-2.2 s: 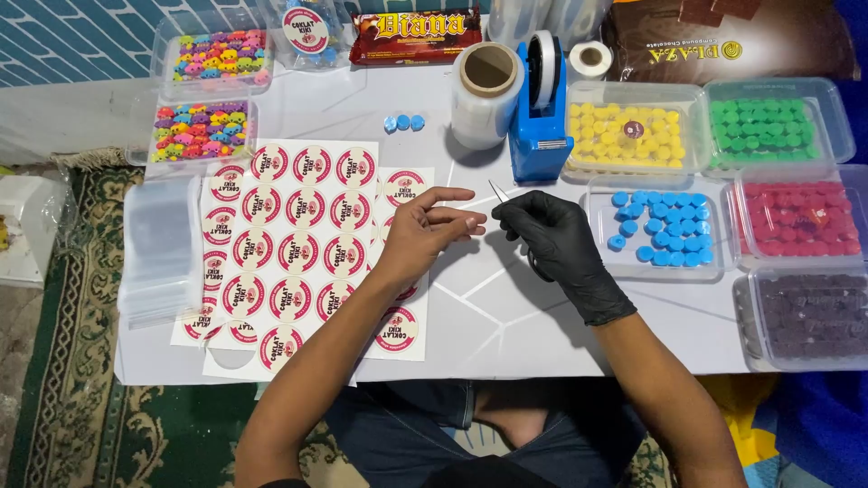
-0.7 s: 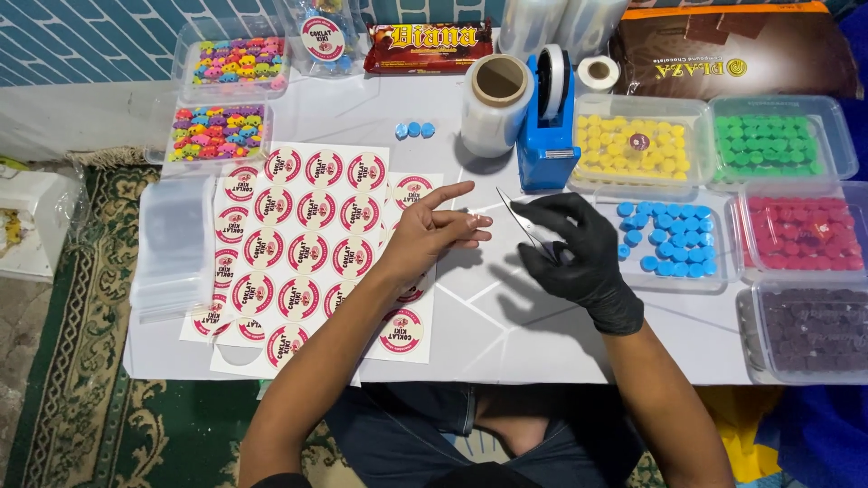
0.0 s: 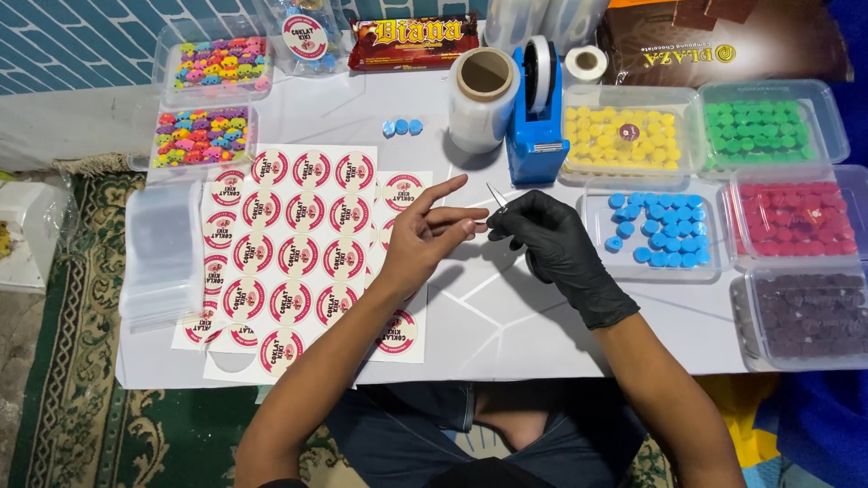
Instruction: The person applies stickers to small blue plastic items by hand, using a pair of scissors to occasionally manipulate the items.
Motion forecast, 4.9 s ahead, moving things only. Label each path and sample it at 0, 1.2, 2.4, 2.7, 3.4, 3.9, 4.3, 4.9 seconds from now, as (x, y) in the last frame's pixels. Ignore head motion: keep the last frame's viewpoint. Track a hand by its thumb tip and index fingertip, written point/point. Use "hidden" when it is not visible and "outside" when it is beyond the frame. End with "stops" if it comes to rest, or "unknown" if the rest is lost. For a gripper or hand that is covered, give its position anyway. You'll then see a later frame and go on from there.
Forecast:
small round blue candy: (617, 201) (617, 201) (617, 201) (617, 201) (617, 201) (611, 200) (608, 193) (488, 226)
small piece of clear plastic film: (480, 225) (487, 247) (464, 215) (471, 224) (472, 219) (470, 221) (473, 222) (485, 226)
left hand: (471, 224)/(465, 177) (482, 228)/(499, 228) (461, 207)/(462, 202) (467, 212)/(468, 214) (465, 212)/(469, 207) (466, 211)/(469, 207) (468, 212)/(471, 210) (474, 217)/(476, 211)
right hand: (502, 217)/(500, 212) (496, 228)/(498, 232) (633, 185)/(640, 167) (637, 221)/(634, 198) (613, 203)/(630, 194) (612, 206)/(620, 202) (616, 192)/(609, 194) (499, 223)/(499, 216)

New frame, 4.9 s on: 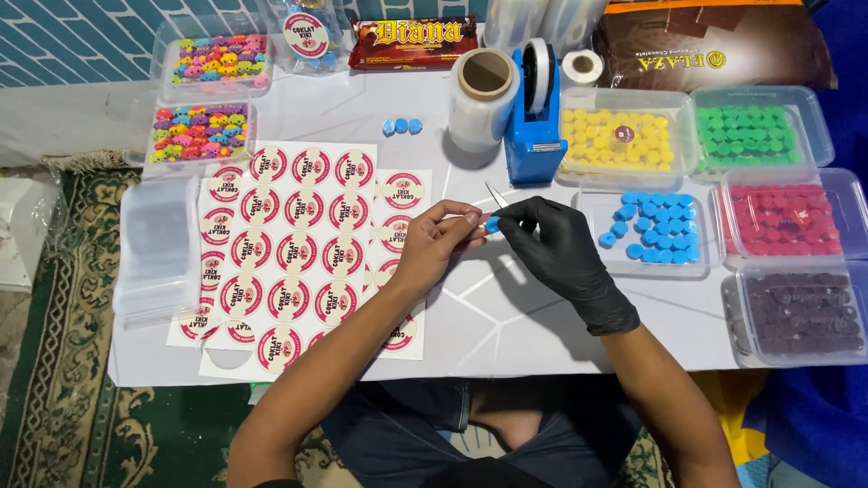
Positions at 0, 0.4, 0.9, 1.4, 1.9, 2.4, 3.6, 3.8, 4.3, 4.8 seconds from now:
left hand: (475, 216)/(477, 210) (476, 217)/(478, 210) (484, 226)/(475, 211) (488, 235)/(477, 217) (488, 233)/(482, 210) (486, 224)/(482, 211) (482, 218)/(477, 208) (487, 222)/(484, 214) (491, 229)/(486, 208) (485, 228)/(490, 223)
right hand: (501, 222)/(500, 215) (503, 219)/(503, 212) (532, 201)/(528, 193) (504, 230)/(501, 225) (499, 220)/(498, 211) (501, 222)/(497, 216) (502, 219)/(502, 194) (486, 227)/(488, 208) (495, 226)/(502, 215) (492, 231)/(497, 220)

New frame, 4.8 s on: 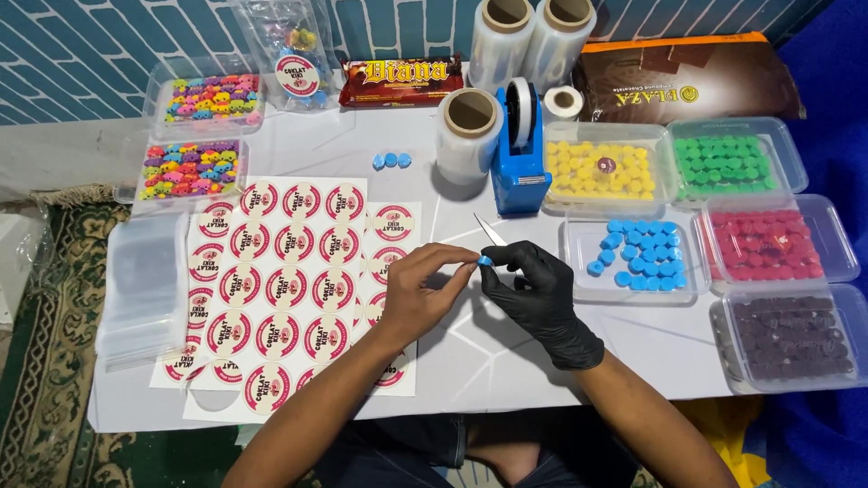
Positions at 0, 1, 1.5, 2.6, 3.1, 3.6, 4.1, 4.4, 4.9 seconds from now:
small round blue candy: (484, 260) (482, 256) (483, 261) (476, 247) (476, 237) (466, 238) (474, 245) stops
small piece of clear plastic film: (483, 260) (482, 256) (483, 261) (475, 247) (472, 239) (465, 238) (472, 245) stops
left hand: (474, 263)/(478, 259) (472, 270)/(484, 266) (472, 272)/(482, 269) (468, 259)/(473, 250) (452, 257)/(457, 223) (455, 245)/(461, 239) (466, 251)/(471, 244) (466, 253)/(473, 249) (466, 254)/(472, 251)
right hand: (481, 265)/(485, 254) (484, 261)/(481, 265) (493, 258)/(485, 246) (477, 249)/(474, 236) (475, 237)/(473, 225) (465, 240)/(463, 227) (472, 244)/(470, 229) (469, 248)/(468, 235) (477, 251)/(477, 245)

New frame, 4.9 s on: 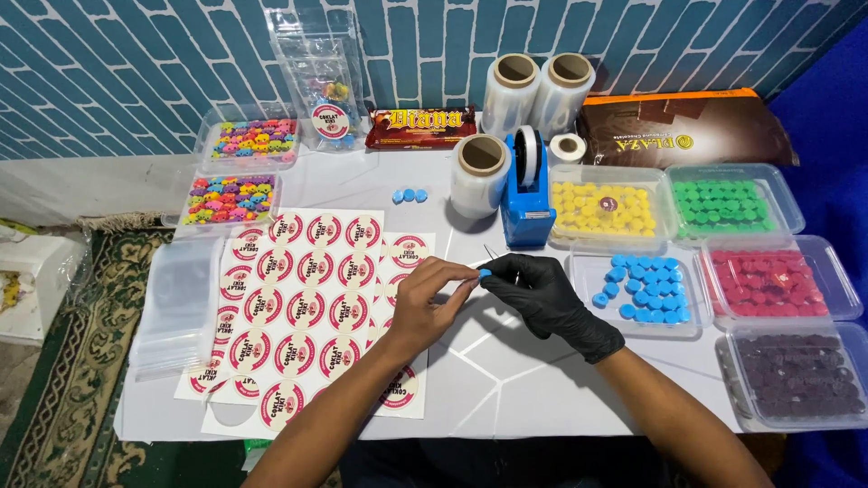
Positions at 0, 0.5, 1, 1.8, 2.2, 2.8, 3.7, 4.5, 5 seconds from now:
small round blue candy: (484, 274) (490, 279) (490, 277) (498, 295) (498, 291) (489, 278) (486, 280) (485, 276) (485, 273)
small piece of clear plastic film: (483, 274) (489, 280) (489, 277) (496, 295) (497, 291) (489, 278) (486, 280) (485, 276) (485, 273)
left hand: (474, 279)/(480, 276) (478, 288)/(484, 285) (482, 290)/(487, 288) (484, 295)/(487, 288) (482, 299)/(491, 297) (478, 292)/(489, 288) (479, 283)/(491, 283) (487, 299)/(495, 295) (476, 290)/(488, 287)
right hand: (485, 278)/(485, 272) (492, 281)/(491, 279) (488, 279)/(490, 278) (494, 296)/(495, 294) (494, 293)/(496, 290) (494, 285)/(492, 281) (494, 286)/(482, 291) (498, 304)/(492, 297) (489, 284)/(488, 270)

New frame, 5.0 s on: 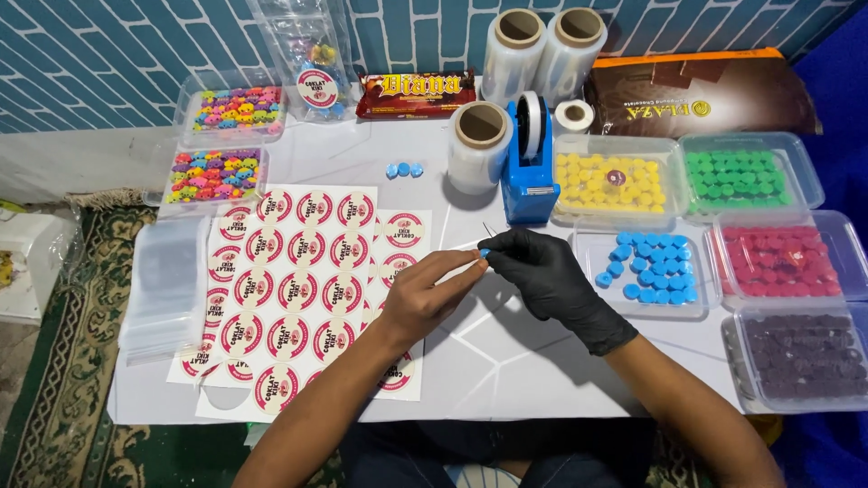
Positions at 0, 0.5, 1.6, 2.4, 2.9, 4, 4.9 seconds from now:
left hand: (475, 272)/(487, 269) (472, 266)/(461, 234) (469, 269)/(475, 268) (478, 272)/(484, 267) (468, 274)/(479, 268) (469, 260)/(473, 255) (475, 263)/(475, 260)
right hand: (488, 264)/(488, 249) (476, 250)/(475, 236) (486, 255)/(485, 247) (486, 254)/(482, 246) (481, 262)/(479, 254) (483, 260)/(481, 247) (483, 256)/(480, 256)

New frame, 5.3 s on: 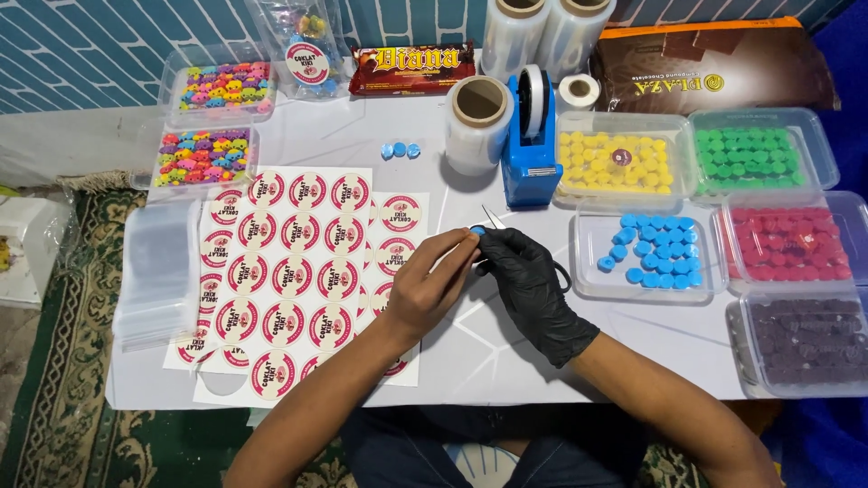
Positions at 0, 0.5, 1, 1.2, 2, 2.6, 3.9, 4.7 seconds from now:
small round blue candy: (476, 232) (474, 243) (484, 252) (484, 252) (482, 244) (476, 255) (474, 237) (481, 240)
small piece of clear plastic film: (476, 232) (474, 243) (484, 252) (484, 252) (480, 244) (475, 255) (474, 237) (479, 241)
left hand: (476, 248)/(477, 238) (461, 256)/(473, 250) (480, 267)/(488, 264) (477, 264)/(485, 263) (475, 252)/(477, 243) (468, 257)/(473, 258) (470, 253)/(476, 248) (471, 256)/(473, 239)
right hand: (483, 237)/(480, 237) (479, 241)/(473, 249) (491, 258)/(490, 249) (491, 264)/(489, 252) (480, 252)/(484, 235) (479, 261)/(480, 246) (477, 243)/(475, 237) (479, 245)/(480, 234)

